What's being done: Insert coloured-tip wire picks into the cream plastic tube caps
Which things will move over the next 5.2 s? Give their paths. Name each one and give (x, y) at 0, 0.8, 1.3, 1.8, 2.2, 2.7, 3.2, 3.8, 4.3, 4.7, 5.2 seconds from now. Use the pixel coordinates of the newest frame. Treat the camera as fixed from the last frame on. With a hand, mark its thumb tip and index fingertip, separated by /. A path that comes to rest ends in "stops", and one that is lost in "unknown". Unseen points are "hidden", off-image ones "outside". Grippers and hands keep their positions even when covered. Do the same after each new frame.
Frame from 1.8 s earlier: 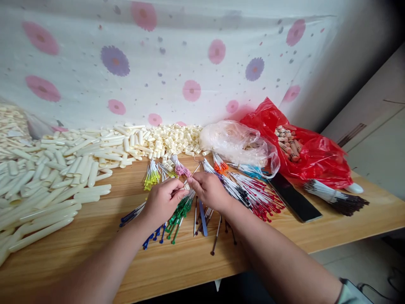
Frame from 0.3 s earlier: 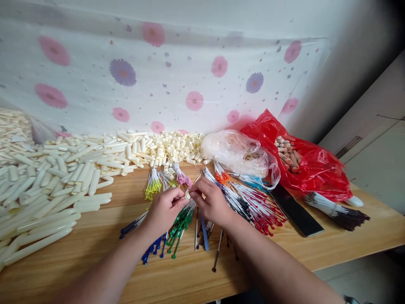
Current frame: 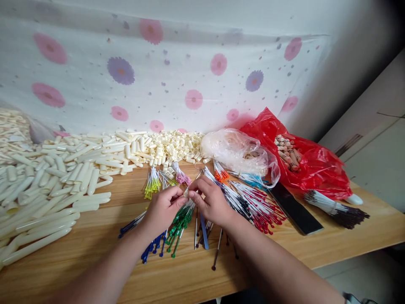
cream plastic tube: hidden hidden hidden hidden hidden hidden hidden hidden (155, 182) (175, 185) (180, 197)
small cream slotted cap: (186, 193) (186, 194) (187, 195) (186, 193) hidden hidden hidden hidden hidden (194, 177) (188, 192)
left hand: (186, 198)/(181, 205) (187, 197)/(179, 205) (188, 198)/(185, 209) (186, 197)/(181, 207) (163, 180)/(163, 178) (166, 185)/(169, 185) (183, 202)/(188, 205) (156, 204)/(162, 202) (160, 180)/(165, 176) (179, 188)/(180, 186) (183, 201)/(182, 205)
right hand: (190, 193)/(191, 196) (191, 196)/(190, 198) (190, 194)/(192, 198) (191, 192)/(192, 196) (201, 169)/(200, 171) (192, 166)/(193, 166) (179, 159)/(179, 157) (110, 203)/(112, 198) (167, 192)/(169, 190) (193, 182)/(189, 173) (189, 196)/(189, 189)

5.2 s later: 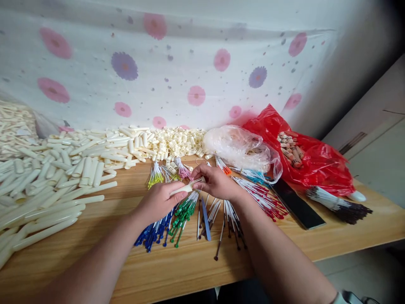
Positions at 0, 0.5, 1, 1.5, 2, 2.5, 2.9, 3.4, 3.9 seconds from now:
cream plastic tube: (184, 189) (183, 191) (196, 200) (197, 199) (201, 202) (195, 195) (190, 206) (188, 197) (190, 190)
left hand: (187, 192)/(185, 198) (186, 194)/(182, 200) (196, 204)/(187, 212) (197, 204)/(189, 213) (200, 207)/(190, 215) (197, 194)/(199, 207) (198, 197)/(195, 214) (195, 189)/(190, 200) (193, 190)/(187, 196)
right hand: (192, 187)/(193, 181) (189, 186)/(187, 185) (201, 167)/(192, 164) (203, 166)/(193, 164) (202, 167)/(190, 166) (199, 179)/(191, 183) (198, 192)/(205, 191) (199, 189)/(196, 178) (196, 185)/(200, 184)

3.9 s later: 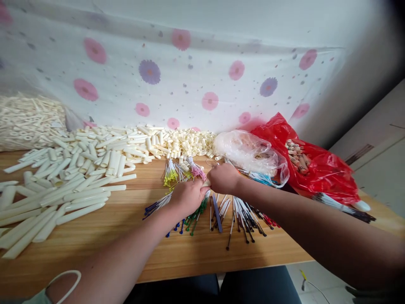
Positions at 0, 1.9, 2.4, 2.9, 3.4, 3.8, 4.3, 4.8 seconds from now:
cream plastic tube: (205, 185) (160, 152) (180, 158) (190, 160) (191, 162) (205, 176) (209, 189) (208, 180)
small cream slotted cap: hidden hidden hidden hidden hidden (211, 173) (213, 192) (215, 181)
yellow-tip wire pick: hidden hidden (192, 182) (207, 183) (203, 181) (255, 161) (241, 184) (223, 176)
left hand: (208, 185)/(202, 190) (170, 157)/(167, 163) (192, 166)/(188, 168) (202, 170)/(197, 171) (202, 171)/(197, 171) (205, 182)/(207, 181) (212, 190)/(213, 191) (207, 183)/(211, 177)
right hand: (211, 181)/(214, 180) (183, 188)/(185, 188) (197, 190)/(191, 182) (203, 193)/(201, 182) (207, 188)/(203, 184) (268, 167)/(271, 163) (246, 192)/(246, 194) (228, 178)/(222, 176)

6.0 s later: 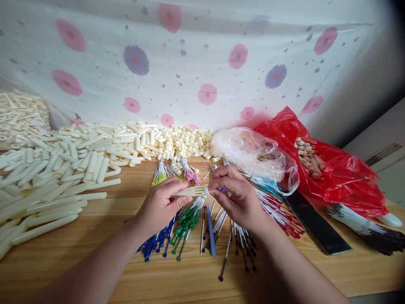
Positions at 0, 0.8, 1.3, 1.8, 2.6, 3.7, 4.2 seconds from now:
cream plastic tube: (192, 192) (192, 190) (192, 188) (191, 186) (190, 187) (189, 184) (190, 184)
left hand: (189, 194)/(191, 189) (191, 194)/(192, 195) (187, 192)/(190, 186) (185, 190)/(186, 185) stops
right hand: (211, 191)/(208, 195) (212, 182)/(207, 187) (205, 182)/(208, 188) (208, 181)/(206, 188) (204, 187)/(206, 192) (203, 183)/(203, 186) (204, 184)/(203, 186)

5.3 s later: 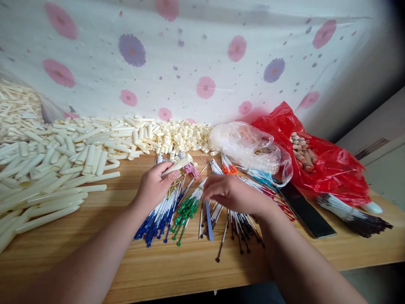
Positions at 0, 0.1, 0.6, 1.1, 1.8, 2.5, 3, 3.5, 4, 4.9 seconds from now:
cream plastic tube: (178, 165) (178, 163) (186, 176) (185, 182) (190, 190) (193, 193) (170, 164) (140, 162) stops
small cream slotted cap: hidden hidden (188, 174) (185, 182) (191, 190) (193, 192) (171, 157) hidden hidden hidden
blue metal tweezers: (209, 220) (209, 220) (209, 215) (262, 169) (236, 199) (238, 200) (213, 200) (207, 209) hidden hidden
left hand: (179, 172)/(177, 171) (180, 172)/(179, 172) (192, 183)/(197, 180) (195, 188)/(196, 184) (198, 193)/(201, 187) (199, 204)/(205, 199) (179, 175)/(178, 173) (161, 162)/(159, 167) stops
right hand: (210, 197)/(202, 205) (214, 209)/(204, 220) (218, 206)/(210, 214) (241, 177)/(247, 173) (217, 203)/(219, 202) (223, 203)/(225, 203) (218, 188)/(215, 193) (203, 179)/(198, 181) (186, 163)/(189, 163) (188, 161)/(191, 160)

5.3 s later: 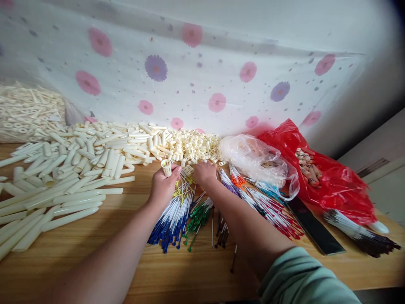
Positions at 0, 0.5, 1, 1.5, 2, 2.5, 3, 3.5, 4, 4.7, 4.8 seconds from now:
cream plastic tube: (166, 168) (177, 169) (166, 168) (171, 169) (175, 173) (189, 191) (194, 194) (197, 187) (200, 184) stops
small cream slotted cap: hidden hidden hidden hidden hidden (189, 191) (196, 197) hidden hidden hidden hidden
yellow-tip wire pick: hidden (196, 175) (191, 175) (193, 175) (200, 172) (226, 198) (217, 199) (212, 191) (212, 186) hidden hidden
left hand: (181, 168)/(180, 172) (196, 174)/(193, 172) (189, 167)/(185, 168) (195, 172)/(189, 173) (197, 177)/(195, 177) (207, 187)/(205, 188) (206, 187)/(206, 188) (206, 192)/(204, 179) (204, 188)/(200, 180) (202, 186)/(196, 179) (202, 185)/(195, 179)
right hand: (195, 173)/(196, 171) (203, 182)/(202, 185) (202, 192)/(204, 198) (204, 186)/(205, 190) (222, 175)/(221, 175) (245, 210)/(243, 216) (224, 215)/(224, 218) (217, 189)/(216, 191) (216, 187)/(212, 188) (214, 182)/(211, 185) (213, 183)/(210, 185)

